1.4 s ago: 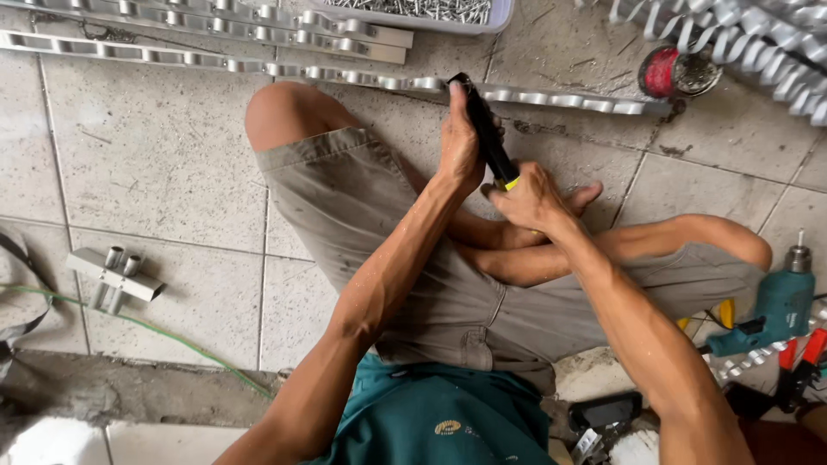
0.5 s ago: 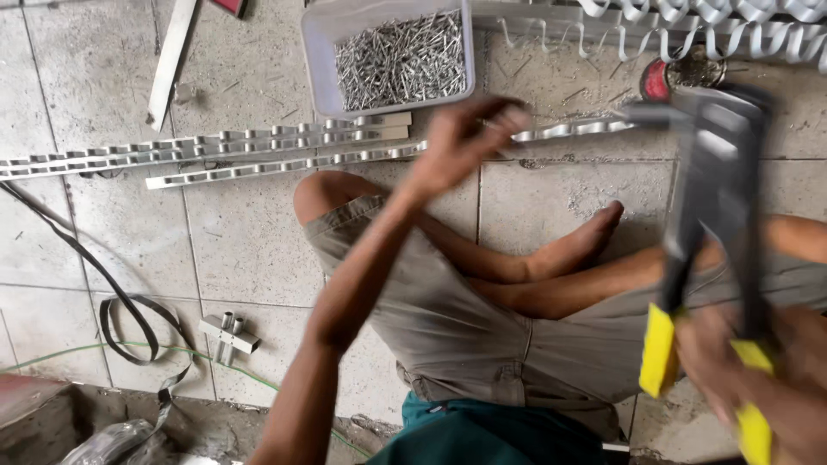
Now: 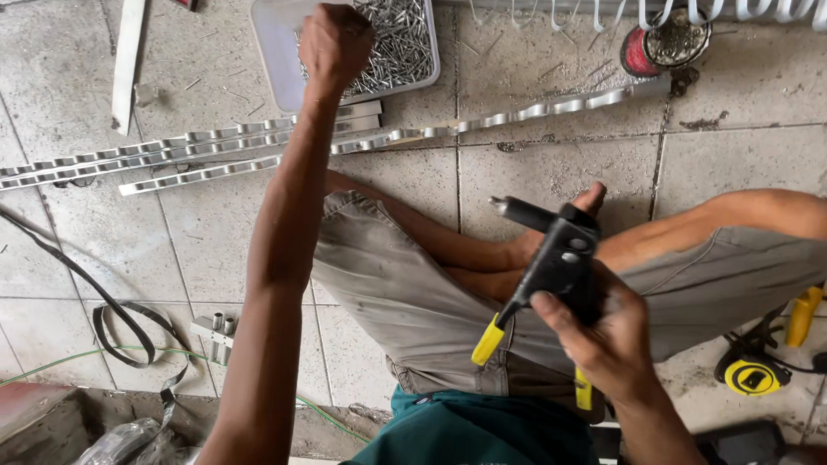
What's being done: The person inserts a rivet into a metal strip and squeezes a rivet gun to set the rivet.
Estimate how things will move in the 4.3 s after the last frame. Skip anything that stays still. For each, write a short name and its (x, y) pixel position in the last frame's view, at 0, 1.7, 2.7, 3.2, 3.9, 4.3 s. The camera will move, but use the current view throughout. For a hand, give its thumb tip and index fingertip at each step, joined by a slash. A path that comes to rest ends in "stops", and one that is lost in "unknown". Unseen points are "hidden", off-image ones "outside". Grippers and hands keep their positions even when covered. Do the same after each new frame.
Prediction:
black rivet gun with yellow handles: (556, 278) (528, 187) (446, 165) (449, 164) (441, 164) (442, 168)
long metal strip with wavy loops: (394, 136) (365, 136) (319, 148) stops
left hand: (360, 24)/(369, 24) (443, 145)/(429, 116) (411, 148)/(397, 119) (395, 129)/(438, 147) (390, 128)/(429, 148) (396, 128)/(443, 141)
right hand: (542, 296)/(549, 284) (504, 212)/(504, 207) (443, 176)/(445, 106) (463, 211)/(483, 211) (469, 204)/(479, 208) (444, 219)/(480, 168)

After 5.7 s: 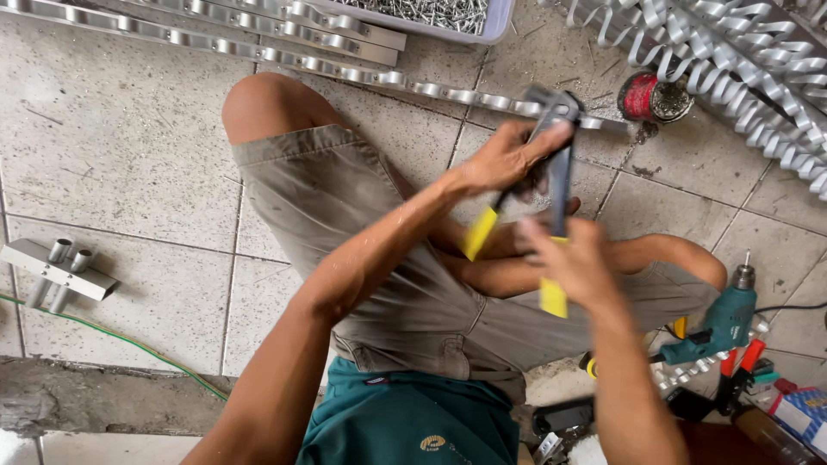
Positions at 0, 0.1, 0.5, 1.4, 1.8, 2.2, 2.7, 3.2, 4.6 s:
black rivet gun with yellow handles: (548, 174) (576, 171) (701, 270) (587, 266) (591, 288) (557, 331) (573, 181) (524, 156) (479, 147)
long metal strip with wavy loops: (323, 67) (323, 67) (323, 67) (323, 67) (323, 67) (323, 67) (323, 67) (334, 69) (293, 63)
silver blind rivet: hidden hidden hidden (551, 183) (554, 211) hidden hidden hidden hidden
left hand: (562, 128)/(560, 159) (581, 132)/(577, 160) unknown
right hand: (523, 219)/(548, 227) (558, 232)/(564, 257) (659, 303)/(686, 297) (573, 273)/(567, 299) (579, 301)/(583, 332) (553, 382)/(540, 318) (547, 183)/(554, 176) (504, 150)/(527, 142) (480, 197)/(488, 198)

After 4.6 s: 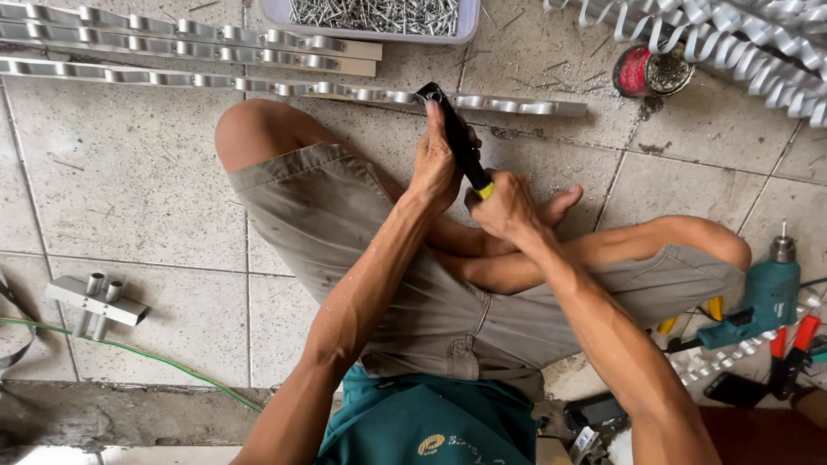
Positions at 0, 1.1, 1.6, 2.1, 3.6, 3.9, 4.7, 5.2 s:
black rivet gun with yellow handles: (463, 149) (461, 153) (466, 152) (485, 147) (590, 266) (576, 265) (541, 361) (517, 152)
left hand: (431, 103)/(466, 131) (430, 103)/(466, 135) (426, 103)/(462, 135) (390, 99)/(467, 121) unknown
right hand: (472, 197)/(481, 198) (468, 200)/(486, 207) (463, 210)/(487, 212) (474, 192)/(498, 212) (575, 281)/(583, 311) (561, 282)/(550, 303) (549, 409)/(533, 319) (498, 156)/(518, 127)

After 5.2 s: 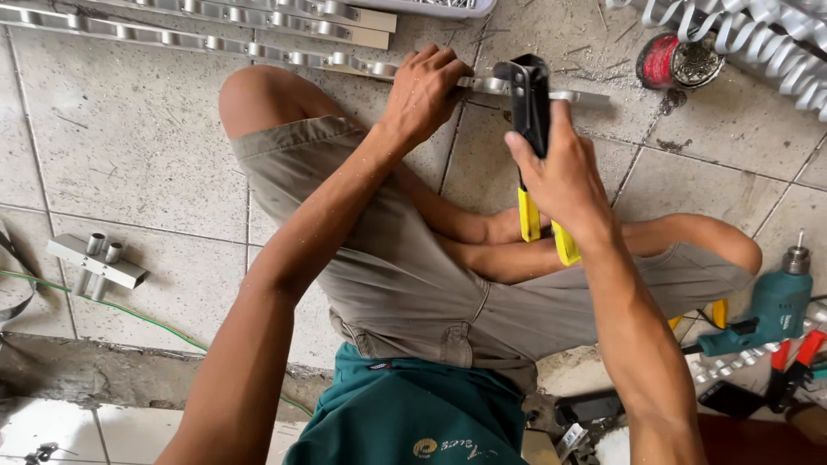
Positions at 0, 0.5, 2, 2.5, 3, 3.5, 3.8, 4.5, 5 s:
black rivet gun with yellow handles: (534, 136) (511, 132) (485, 128) (483, 129) (474, 125) (479, 133) (489, 124) (786, 318) (668, 220)
long metal strip with wavy loops: (292, 57) (293, 58) (243, 46) stops
left hand: (475, 89)/(467, 77) (470, 89)/(468, 78) (451, 66)/(482, 105) (442, 65)/(476, 102) (443, 66)/(478, 103) (417, 65)/(479, 95) (419, 67)/(482, 90) (511, 5)/(509, 8) outside
right hand: (513, 139)/(537, 110) (493, 132)/(517, 114) (485, 180)/(498, 181) (487, 184)/(510, 186) (490, 187)/(503, 184) (486, 178)/(496, 182) (490, 175)/(500, 184) (678, 387)/(666, 353) (644, 227)/(667, 235)

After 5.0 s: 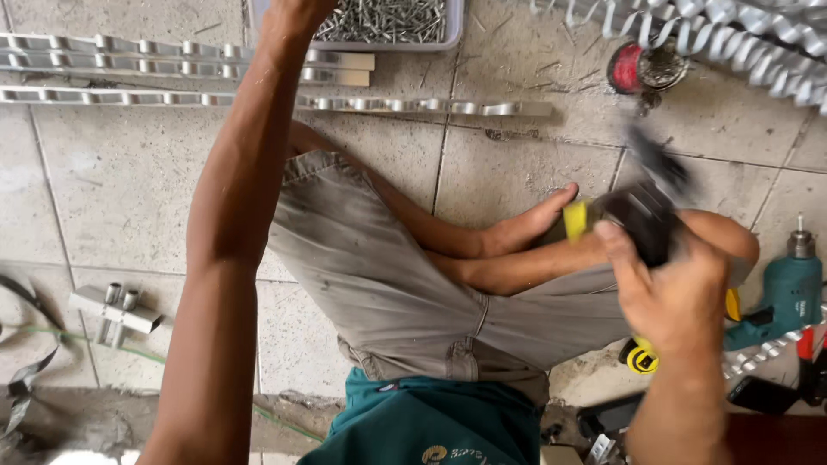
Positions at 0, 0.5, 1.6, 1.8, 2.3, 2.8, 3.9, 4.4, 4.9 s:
black rivet gun with yellow handles: (640, 222) (555, 250) (501, 158) (489, 156) (485, 128) (452, 154) (449, 146) (450, 144) (456, 148)
long metal strip with wavy loops: (233, 99) (233, 99) (244, 103) (245, 103) (247, 102) (202, 100) stops
left hand: (406, 17)/(413, 16) (484, 128)/(490, 134) (448, 115)/(442, 103) (452, 113)/(444, 103) (445, 113)/(442, 104) (417, 107)/(441, 92) (415, 93)/(453, 121) stops
right hand: (617, 231)/(641, 237) (538, 257)/(549, 284) (482, 152)/(502, 135) (471, 150)/(493, 122) (476, 142)/(491, 111) (452, 171)/(463, 79) (465, 201)/(475, 197) (460, 192)/(470, 189) (462, 200)/(475, 200)

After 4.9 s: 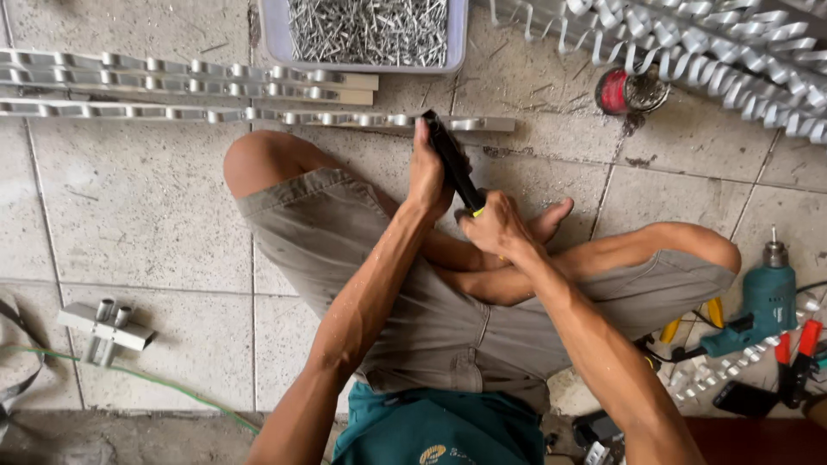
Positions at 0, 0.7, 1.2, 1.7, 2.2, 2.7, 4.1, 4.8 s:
black rivet gun with yellow handles: (455, 165) (529, 187) (707, 302) (598, 269) (555, 267) (552, 287) (463, 162) (478, 166)
silver blind rivet: hidden hidden hidden hidden (510, 185) (542, 223) hidden hidden
left hand: (417, 116)/(454, 145) (529, 134)/(530, 170) (385, 18)/(386, 19) (413, 23)/(408, 19) (494, 167)/(496, 166) (537, 222)/(542, 217) (447, 148)/(442, 146) (442, 116)/(466, 140)
right hand: (460, 214)/(472, 214) (519, 251)/(528, 271) (661, 294)/(671, 262) (572, 279)/(575, 315) (533, 277)/(547, 302) (551, 279)/(517, 239) (455, 168)/(478, 97) (484, 215)/(511, 216)

